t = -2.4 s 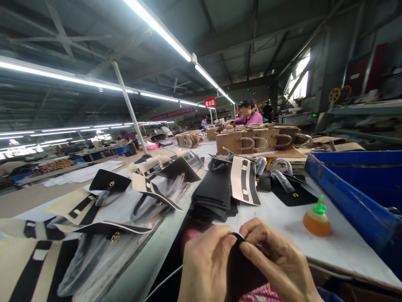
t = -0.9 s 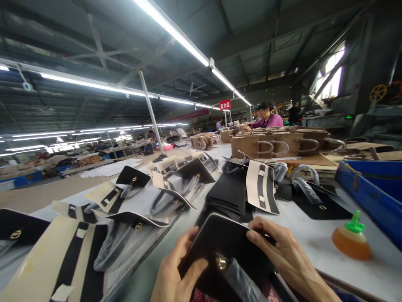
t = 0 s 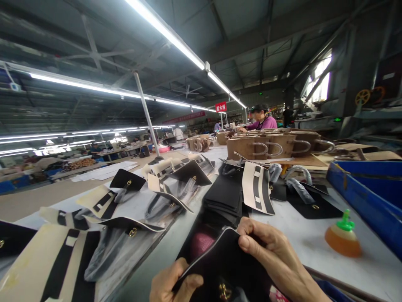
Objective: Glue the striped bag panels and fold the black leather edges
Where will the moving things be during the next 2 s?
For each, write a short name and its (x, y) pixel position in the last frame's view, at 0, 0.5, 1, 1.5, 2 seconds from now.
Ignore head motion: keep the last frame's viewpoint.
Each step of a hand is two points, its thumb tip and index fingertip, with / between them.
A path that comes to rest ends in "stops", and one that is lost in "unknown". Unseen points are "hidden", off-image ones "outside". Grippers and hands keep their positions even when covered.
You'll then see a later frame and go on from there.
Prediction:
black bag panel with gold clasp and wrapped handle: (227, 273) (225, 275) (228, 282) (229, 288) (230, 293)
right hand: (236, 231)/(244, 248) (223, 251)/(221, 234) (228, 241)/(234, 259) (224, 253)/(225, 258) (222, 239)/(232, 263)

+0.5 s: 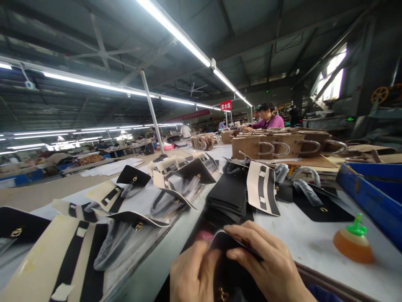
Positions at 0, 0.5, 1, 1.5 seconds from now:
black bag panel with gold clasp and wrapped handle: (231, 273) (235, 280) (236, 285) (237, 290)
left hand: (214, 249)/(215, 261) (231, 268)/(223, 243) (219, 258)/(223, 276) (227, 258)/(230, 245)
right hand: (230, 248)/(228, 232) (235, 239)/(240, 257) (231, 250)/(231, 256) (228, 237)/(239, 262)

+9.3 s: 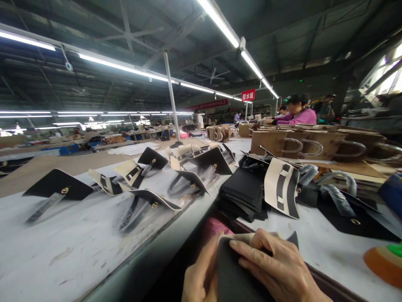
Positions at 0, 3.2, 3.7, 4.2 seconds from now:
cream and black striped bag panel: (242, 243) (230, 255) (234, 265) (233, 254)
black leather lining piece: (242, 277) (249, 284) (255, 287) (245, 281)
right hand: (247, 254)/(232, 242) (258, 245)/(257, 238) (260, 245)/(255, 243) (254, 241)/(248, 250)

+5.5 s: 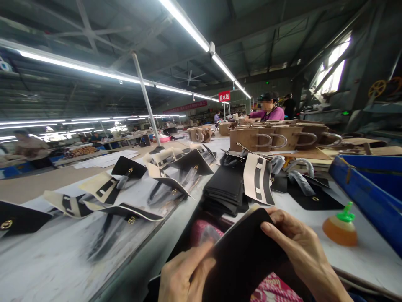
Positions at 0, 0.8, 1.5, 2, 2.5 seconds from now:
cream and black striped bag panel: (229, 239) (228, 243) (238, 242) (251, 245) (247, 257)
black leather lining piece: (242, 260) (250, 265) (256, 263) (259, 266) (234, 261)
left hand: (209, 257)/(214, 243) (225, 245)/(235, 234) unknown
right hand: (260, 222)/(270, 234) (261, 232)/(273, 245) (261, 229)/(268, 245) (263, 241)/(261, 252) (233, 241)/(226, 242)

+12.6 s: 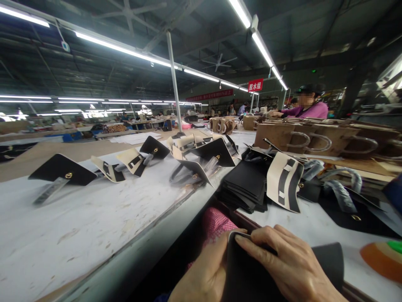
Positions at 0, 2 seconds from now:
right hand: (254, 255)/(234, 236) (262, 230)/(264, 233)

